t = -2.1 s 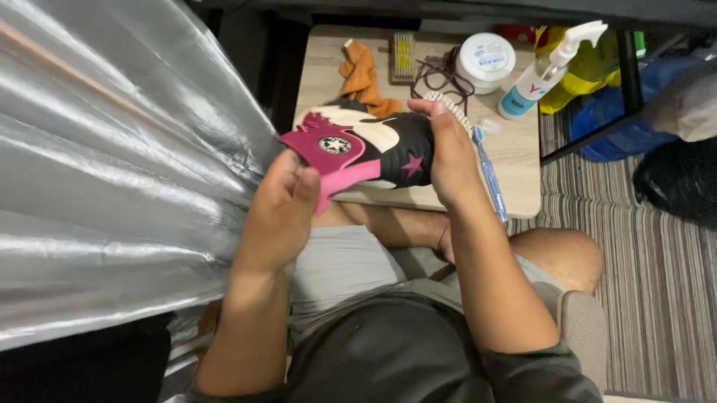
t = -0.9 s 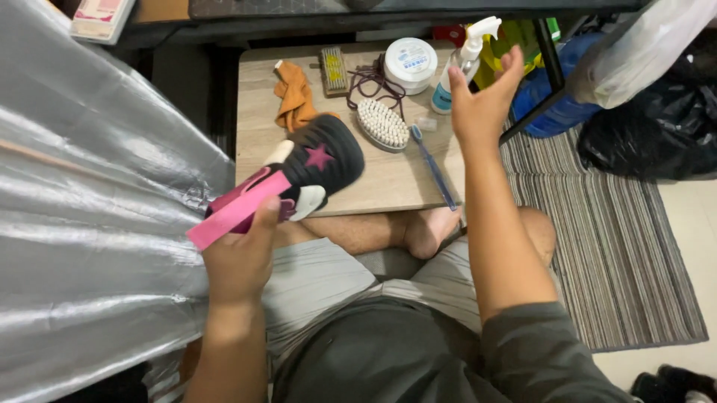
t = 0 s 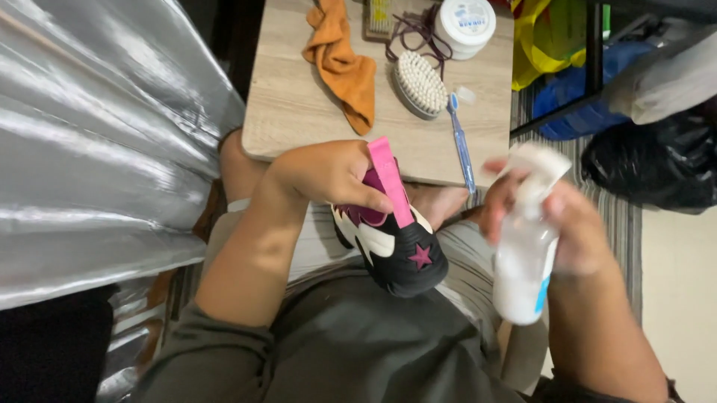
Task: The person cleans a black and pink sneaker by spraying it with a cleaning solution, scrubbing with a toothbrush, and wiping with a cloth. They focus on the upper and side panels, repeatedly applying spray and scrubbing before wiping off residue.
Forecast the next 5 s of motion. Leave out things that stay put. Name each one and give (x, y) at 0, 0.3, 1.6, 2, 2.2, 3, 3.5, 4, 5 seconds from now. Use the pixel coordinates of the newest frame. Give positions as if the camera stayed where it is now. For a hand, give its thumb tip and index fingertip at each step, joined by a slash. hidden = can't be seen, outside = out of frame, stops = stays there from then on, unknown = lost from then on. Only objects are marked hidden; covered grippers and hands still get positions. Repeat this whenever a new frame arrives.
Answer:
black and pink sneaker: (387, 233) (377, 242) (387, 256) (388, 249) (387, 251) (390, 246) (401, 240) (399, 248) (399, 268)
clear spray bottle with blue label: (527, 244) (490, 303) (467, 260) (467, 241) (465, 239) (548, 84) (546, 98) stops
blue toothbrush: (462, 143) (462, 143) (462, 143) (462, 143) (462, 143) (462, 143) (462, 143) (510, 167) (437, 204)
left hand: (391, 210)/(401, 207) (396, 216)/(365, 215) (402, 217)/(419, 207) (399, 213)/(416, 204) (399, 212)/(415, 204) (385, 209)/(400, 210) (388, 211)/(401, 200) (390, 212)/(403, 201) (395, 224)/(411, 218)
right hand: (550, 204)/(490, 169) (479, 278)/(431, 261) (447, 231)/(429, 250) (447, 216)/(427, 235) (447, 221)/(425, 235) (582, 59)/(611, 41) (519, 160)/(554, 158) (516, 180)/(514, 168) (438, 203)/(455, 204)

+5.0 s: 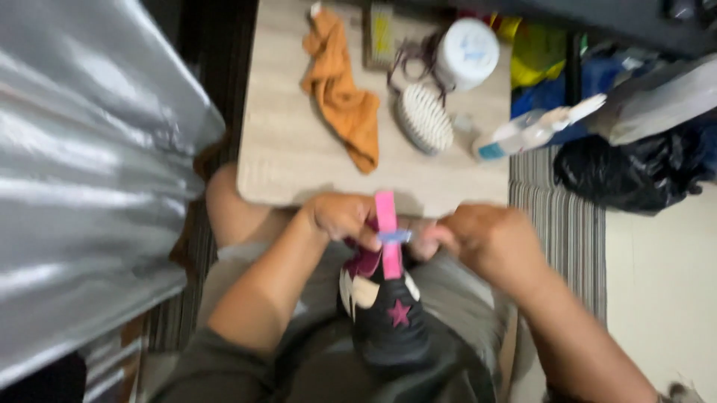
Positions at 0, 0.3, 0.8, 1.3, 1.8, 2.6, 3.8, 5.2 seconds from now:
blue toothbrush: (423, 235) (419, 227) (408, 263) (422, 243) (428, 261) (425, 279) (438, 253) (422, 277)
left hand: (377, 247)/(394, 241) (384, 235)/(396, 236) (395, 221)/(395, 236) (395, 212)/(371, 219) (392, 217)/(372, 227) (401, 220)/(378, 234) (402, 217)/(389, 241) (390, 249)/(402, 243)
right hand: (425, 236)/(442, 235) (433, 224)/(447, 226) (415, 262)/(428, 264) (429, 234)/(446, 248) (442, 240)/(458, 264) (435, 250)/(450, 280) (452, 232)/(474, 250) (432, 250)/(449, 268)

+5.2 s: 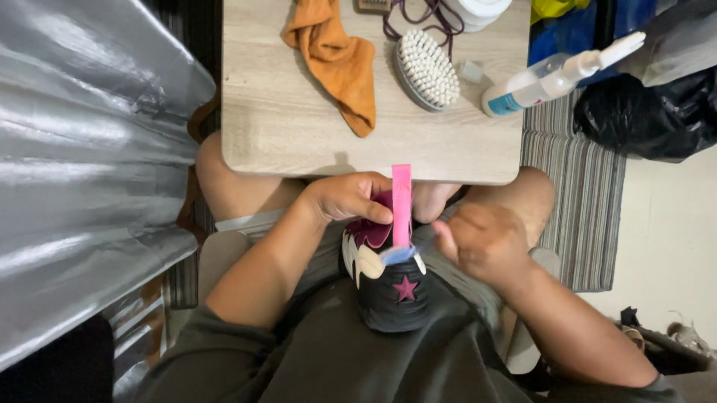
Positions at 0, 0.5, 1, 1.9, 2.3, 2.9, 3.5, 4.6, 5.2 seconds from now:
black and pink sneaker: (385, 266) (387, 259) (386, 256) (394, 252) (396, 247) (395, 247) (394, 257) (406, 254) (411, 260)
blue toothbrush: (430, 245) (431, 223) (433, 183) (443, 204) (452, 184) (453, 224) (441, 192) (440, 117) (456, 118)
left hand: (392, 227)/(405, 219) (391, 226)/(395, 220) (394, 220)/(394, 218) (406, 216)/(399, 215) (409, 209)/(399, 209) (406, 207)/(400, 207) (406, 216)/(407, 215) (415, 207)/(396, 209) (416, 212)/(396, 216)
right hand: (439, 224)/(457, 242) (446, 203)/(461, 220) (447, 176)/(473, 196) (456, 194)/(477, 211) (459, 168)/(487, 189) (462, 211)/(482, 237) (447, 170)/(465, 189) (443, 123)/(444, 118) (521, 109)/(585, 112)

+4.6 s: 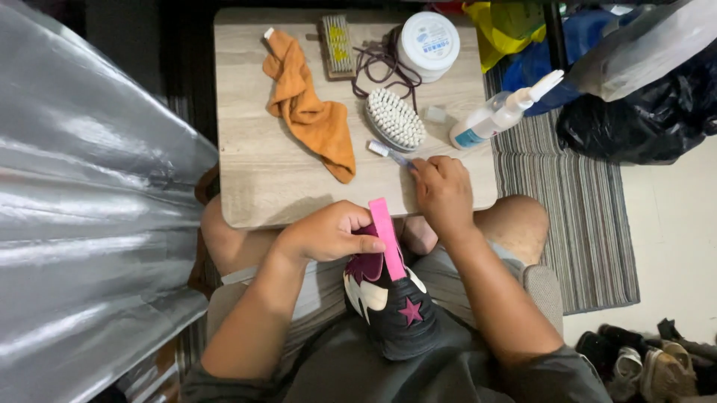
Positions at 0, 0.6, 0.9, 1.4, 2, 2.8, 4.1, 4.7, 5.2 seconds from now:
black and pink sneaker: (389, 293) (392, 298) (393, 300) (396, 296) (392, 296) (391, 293) (393, 277) (393, 272) (392, 271)
clear spray bottle with blue label: (496, 115) (496, 115) (499, 117) (500, 230) (458, 290) (460, 295) (511, 111) stops
blue toothbrush: (408, 165) (419, 165) (419, 165) (419, 165) (419, 165) (419, 165) (419, 165) (447, 175) (395, 212)
left hand: (391, 249)/(375, 252) (391, 254)/(374, 259) (391, 255)/(375, 262) (382, 247)/(394, 249) (388, 246)/(385, 253) (385, 238)/(396, 225) (365, 214)/(371, 198) (364, 208)/(369, 192) (364, 208)/(366, 187)
right hand: (415, 168)/(416, 164) (476, 150)/(531, 146) (485, 111)/(555, 89) (491, 240)/(502, 169) (440, 263)/(405, 250) (439, 267)/(405, 254) (507, 137)/(547, 136) (471, 198)/(469, 186) (420, 209)/(408, 210)

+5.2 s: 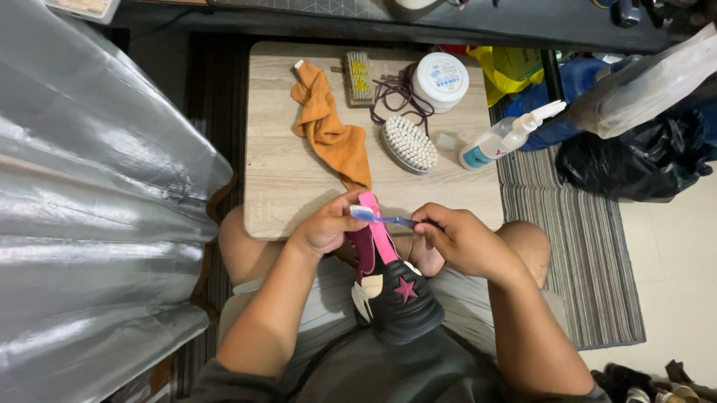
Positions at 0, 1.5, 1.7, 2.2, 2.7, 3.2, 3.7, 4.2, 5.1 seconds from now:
black and pink sneaker: (393, 284) (393, 294) (392, 295) (386, 301) (389, 297) (389, 300) (385, 305) stops
blue toothbrush: (399, 222) (406, 222) (406, 215) (391, 246) (406, 230) (407, 241) (408, 248) (421, 216) (401, 255)
left hand: (369, 223)/(371, 204) (371, 226)/(386, 216) (370, 226)/(385, 219) (374, 231)/(390, 223) (370, 230)/(384, 225) (367, 231)/(382, 226) (363, 238)/(380, 231) (367, 238)/(384, 235) (370, 239)/(386, 232)
right hand: (421, 226)/(409, 226) (416, 200)/(438, 219) (415, 193)/(438, 212) (395, 222)/(419, 236) (412, 208)/(429, 222) (409, 218)/(428, 232) (407, 228)/(429, 238) (422, 195)/(442, 211) (399, 235)/(421, 245)

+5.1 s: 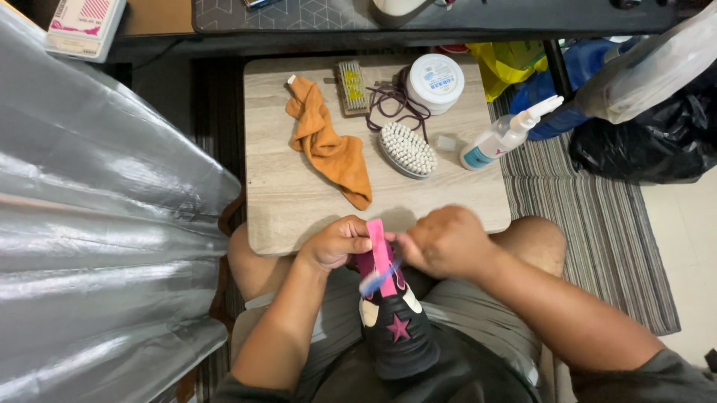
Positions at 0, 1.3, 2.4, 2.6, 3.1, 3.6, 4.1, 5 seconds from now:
black and pink sneaker: (394, 313) (389, 313) (390, 314) (393, 309) (391, 309) (393, 305) (404, 297) (409, 297)
blue toothbrush: (398, 264) (409, 234) (400, 237) (408, 225) (402, 261) (416, 205) (435, 223) (440, 224)
left hand: (373, 246)/(389, 237) (365, 246)/(386, 237) (367, 246)/(382, 245) (371, 243)/(385, 242) (369, 242)/(383, 239) (372, 240)/(385, 237) (396, 243)/(405, 228) (403, 246)/(412, 233)
right hand: (400, 241)/(424, 250) (414, 210)/(435, 223) (408, 214)/(430, 222) (415, 201)/(437, 213) (400, 236)/(429, 242) (425, 180)/(449, 194) (449, 199)/(468, 220) (455, 205)/(466, 228)

